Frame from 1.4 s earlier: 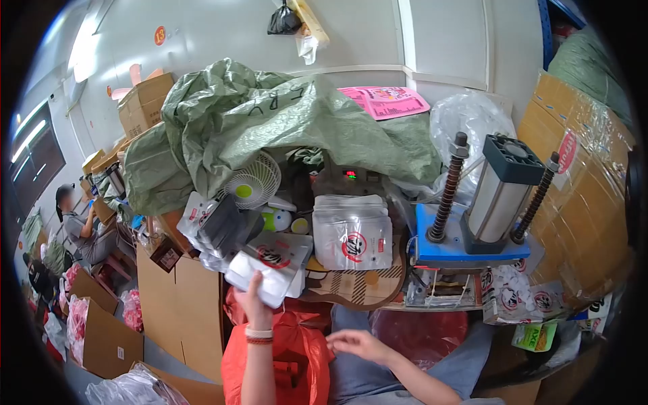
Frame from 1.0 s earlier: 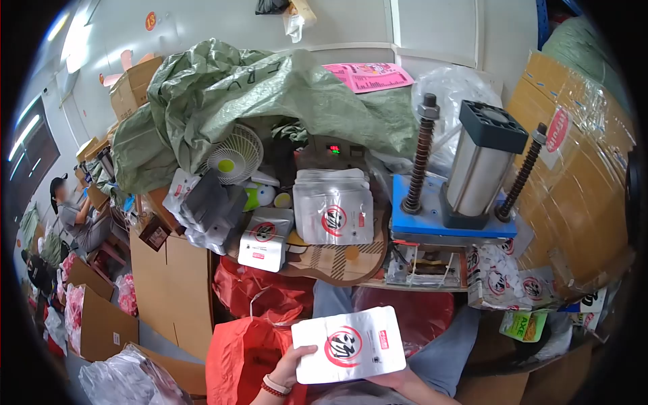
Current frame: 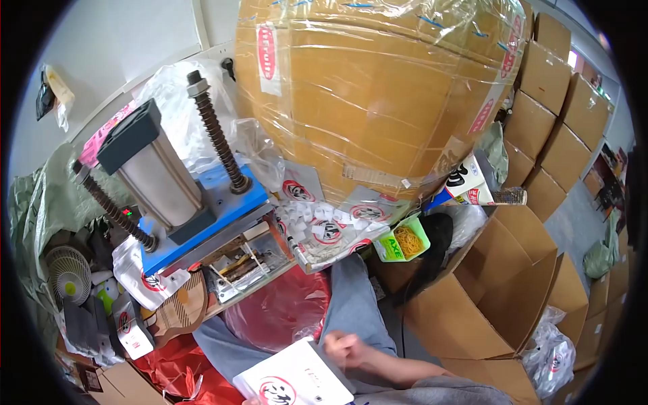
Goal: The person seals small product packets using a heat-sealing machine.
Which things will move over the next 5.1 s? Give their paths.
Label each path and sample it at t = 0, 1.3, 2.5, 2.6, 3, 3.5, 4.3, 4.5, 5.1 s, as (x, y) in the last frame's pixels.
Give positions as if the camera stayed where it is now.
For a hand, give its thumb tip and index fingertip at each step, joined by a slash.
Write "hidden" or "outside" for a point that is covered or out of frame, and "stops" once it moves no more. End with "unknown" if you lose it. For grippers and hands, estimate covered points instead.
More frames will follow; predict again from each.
stack of silver pouches: (294, 383) (147, 329) (147, 285) (149, 286) (142, 279) stops
silver pouch with red logo: hidden hidden hidden hidden (141, 296) (171, 311) (214, 277) stops
silver pouch with red logo: hidden hidden hidden hidden hidden (153, 291) (153, 291) (152, 290) (215, 332)
left hand: (265, 388)/(275, 379) (152, 320)/(138, 319) (168, 270)/(141, 256) (170, 273)/(144, 259) (202, 312)/(174, 295) (203, 345)/(201, 328) (239, 286)/(243, 282) (204, 299)/(173, 286) (222, 353)/(217, 335)
right hand: (348, 339)/(346, 347) (167, 384)/(151, 335) (299, 267)/(297, 263) (318, 227)/(315, 214) (312, 237)/(310, 221) (266, 319)/(260, 298) (311, 252)/(311, 247) (314, 261)/(310, 252) (255, 335)/(234, 325)

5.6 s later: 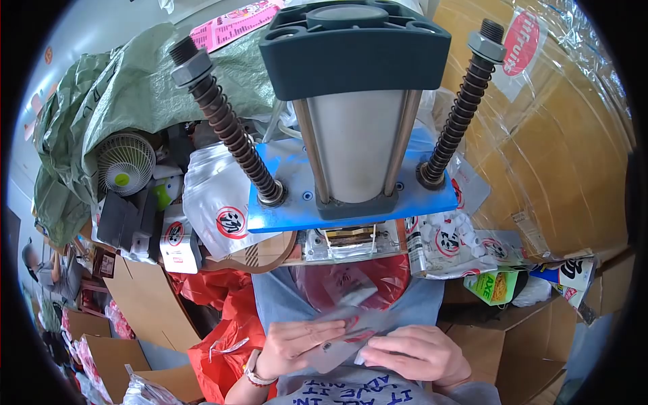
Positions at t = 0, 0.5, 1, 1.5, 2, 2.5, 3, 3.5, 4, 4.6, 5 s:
silver pouch with red logo: (339, 334) (342, 324) (355, 278) (343, 274) (343, 274) (343, 274) (343, 274) (343, 274) hidden hidden hidden
silver pouch with red logo: (231, 222) (231, 222) (231, 222) (231, 222) (231, 222) (231, 222) (229, 216) (257, 266) (338, 324) (353, 273) (354, 272)
silver pouch with red logo: hidden hidden hidden hidden hidden hidden hidden (232, 225) (232, 225) (232, 225) (262, 268)
white plastic spout: (361, 356) (375, 336) hidden hidden hidden hidden hidden hidden hidden hidden hidden
white plastic spout: hidden hidden hidden hidden hidden hidden hidden (455, 240) (371, 353) hidden hidden
left hand: (323, 333)/(336, 322) (332, 330)/(344, 319) (343, 260)/(348, 255) (243, 259)/(242, 256) (286, 299)/(280, 296) (195, 94)/(207, 85) (260, 208)/(235, 181) (261, 283)/(260, 265) (324, 334)/(336, 326) (334, 262)/(323, 251) (261, 288)/(269, 272)
right hand: (377, 357)/(369, 343) (373, 341)/(370, 319) (439, 282)/(439, 270) (404, 339)/(401, 318) (222, 342)/(209, 302) (319, 369)/(310, 359) (444, 242)/(448, 226) (447, 255)/(450, 241) (366, 353)/(356, 327) (428, 268)/(429, 260) (432, 294)/(442, 273)

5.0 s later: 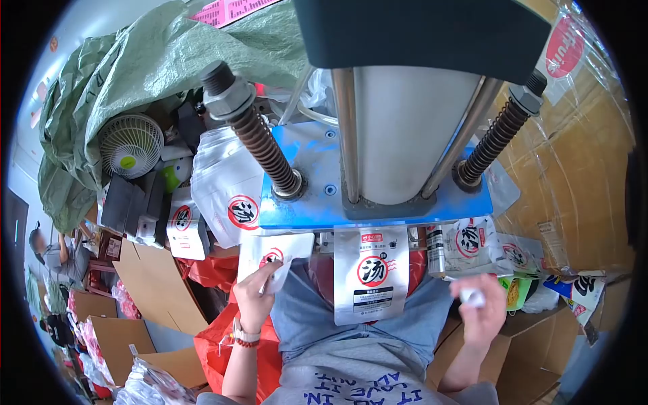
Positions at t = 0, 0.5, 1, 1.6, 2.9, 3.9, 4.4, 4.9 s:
silver pouch with red logo: (273, 261) (359, 319) (372, 275) (378, 275) hidden hidden hidden hidden
silver pouch with red logo: (243, 212) (243, 212) (243, 212) (309, 296) (372, 275) (369, 288) (369, 288) hidden
silver pouch with red logo: hidden hidden hidden (241, 214) (241, 214) (366, 308) (375, 320) (372, 272)
white plastic spout: (472, 298) (390, 308) hidden hidden hidden hidden hidden hidden
white plastic spout: hidden hidden hidden hidden hidden (392, 303) (400, 320) hidden
left hand: (271, 280)/(280, 265) (356, 325)/(363, 318) (335, 252)/(314, 232) (303, 315)/(318, 304) (354, 255)/(349, 244) (354, 321)/(360, 312) (357, 326)/(366, 316) (349, 257)/(334, 240)
right hand: (453, 302)/(466, 281) (384, 338)/(400, 300) (451, 258)/(448, 239) (377, 339)/(376, 324) (448, 270)/(450, 260) (386, 327)/(394, 298) (389, 342)/(396, 302) (446, 252)/(448, 238)

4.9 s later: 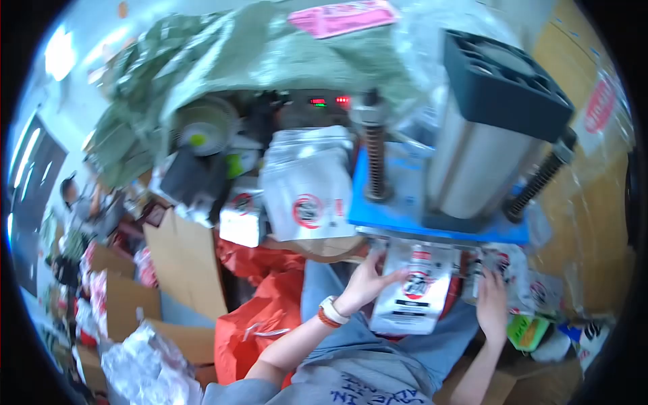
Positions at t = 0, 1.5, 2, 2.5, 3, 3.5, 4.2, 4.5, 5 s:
silver pouch with red logo: (308, 211) (414, 287) (416, 294) (416, 294) hidden hidden hidden hidden hidden
silver pouch with red logo: hidden (308, 209) (329, 260) (407, 325) (415, 287) (415, 288) hidden hidden hidden
silver pouch with red logo: hidden hidden (308, 209) (308, 209) (308, 209) (323, 254) (414, 295) (417, 290) (417, 290)
silver pouch with red logo: hidden hidden hidden hidden hidden (309, 207) (309, 207) (309, 207) (347, 271)
white plastic spout: hidden hidden (487, 312) (436, 323) hidden hidden hidden hidden hidden
left hand: (400, 269)/(389, 251) (404, 276)/(398, 263) (319, 280)/(330, 268) (393, 334)/(400, 326) (409, 272)/(411, 270) (322, 268)/(329, 253) (403, 289)/(406, 290) (388, 268)/(376, 248) (330, 293)/(347, 281)
right hand: (482, 279)/(485, 268) (491, 280)/(496, 269) (467, 318)/(490, 302) (423, 339)/(436, 320) (499, 260)/(510, 244) (492, 286)/(502, 272) (481, 299)/(501, 274) (488, 282)/(494, 267) (467, 320)/(484, 306)

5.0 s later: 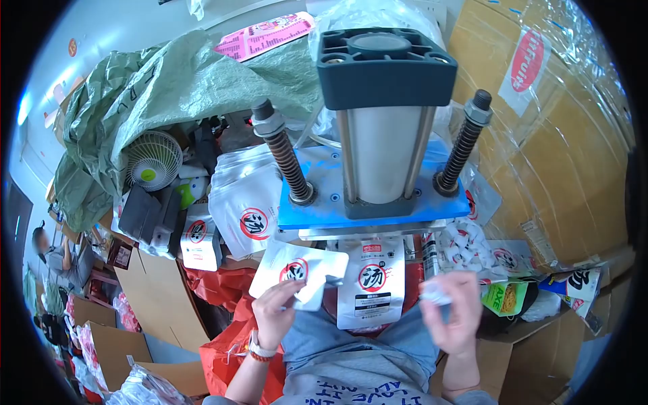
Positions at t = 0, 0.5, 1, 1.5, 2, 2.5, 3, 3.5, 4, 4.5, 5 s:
silver pouch with red logo: (296, 274) (377, 293) (374, 272) (374, 272) hidden hidden hidden hidden hidden hidden hidden
silver pouch with red logo: (255, 223) (255, 223) (255, 223) (321, 289) (374, 285) (375, 276) (375, 276) hidden hidden hidden hidden
silver pouch with red logo: hidden hidden hidden (255, 223) (255, 223) (269, 238) (321, 290) (370, 286) stops
white plastic spout: (435, 294) (383, 274) hidden hidden hidden hidden hidden hidden hidden hidden hidden
white plastic spout: hidden hidden hidden hidden hidden (457, 269) (371, 313) hidden hidden hidden hidden
left hand: (290, 300)/(301, 285) (356, 308)/(357, 304) (321, 260)/(285, 228) (305, 308)/(320, 298) (362, 278)/(367, 279) (296, 272)/(280, 241) (317, 314)/(330, 303) (359, 275)/(363, 277) (310, 244)/(310, 244) (289, 225)/(275, 208) (287, 244)/(263, 221)
right hand: (424, 300)/(436, 283) (391, 304)/(412, 270) (447, 276)/(449, 264) (377, 331)/(388, 327) (448, 285)/(463, 257) (453, 272)/(456, 262) (378, 326)/(377, 312) (448, 318)/(454, 299) (538, 284)/(544, 277) (523, 304)/(532, 309) (452, 257)/(454, 240)

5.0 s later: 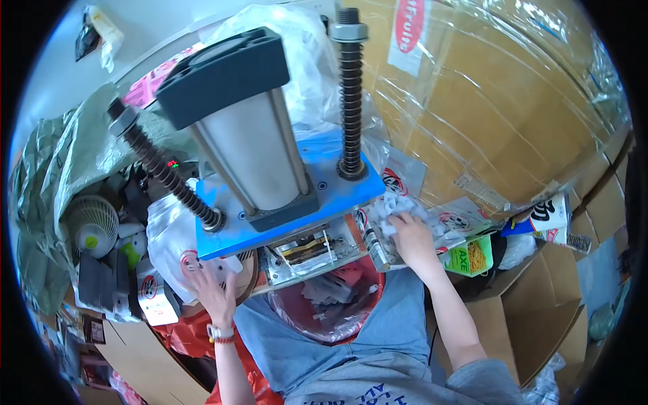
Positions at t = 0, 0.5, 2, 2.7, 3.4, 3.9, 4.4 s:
silver pouch with red logo: (196, 266) (233, 310) (320, 285) hidden hidden hidden hidden
silver pouch with red logo: hidden (190, 269) (222, 294) (306, 300) (289, 277) (289, 277) hidden
silver pouch with red logo: hidden hidden (191, 263) (191, 263) (199, 269) (271, 310) (312, 289)
white plastic spout: hidden hidden (395, 250) (326, 286) hidden hidden hidden
left hand: (229, 275)/(199, 259) (238, 326)/(240, 309) (241, 310)/(232, 288) (326, 324)/(328, 318) (246, 299)/(218, 272) (275, 337)/(282, 323) (305, 285)/(312, 283)
right hand: (397, 238)/(393, 221) (413, 244)/(409, 230) (396, 262)/(396, 251) (337, 317)/(334, 279) (396, 264)/(392, 249) (358, 318)/(348, 312) (406, 265)/(414, 232)

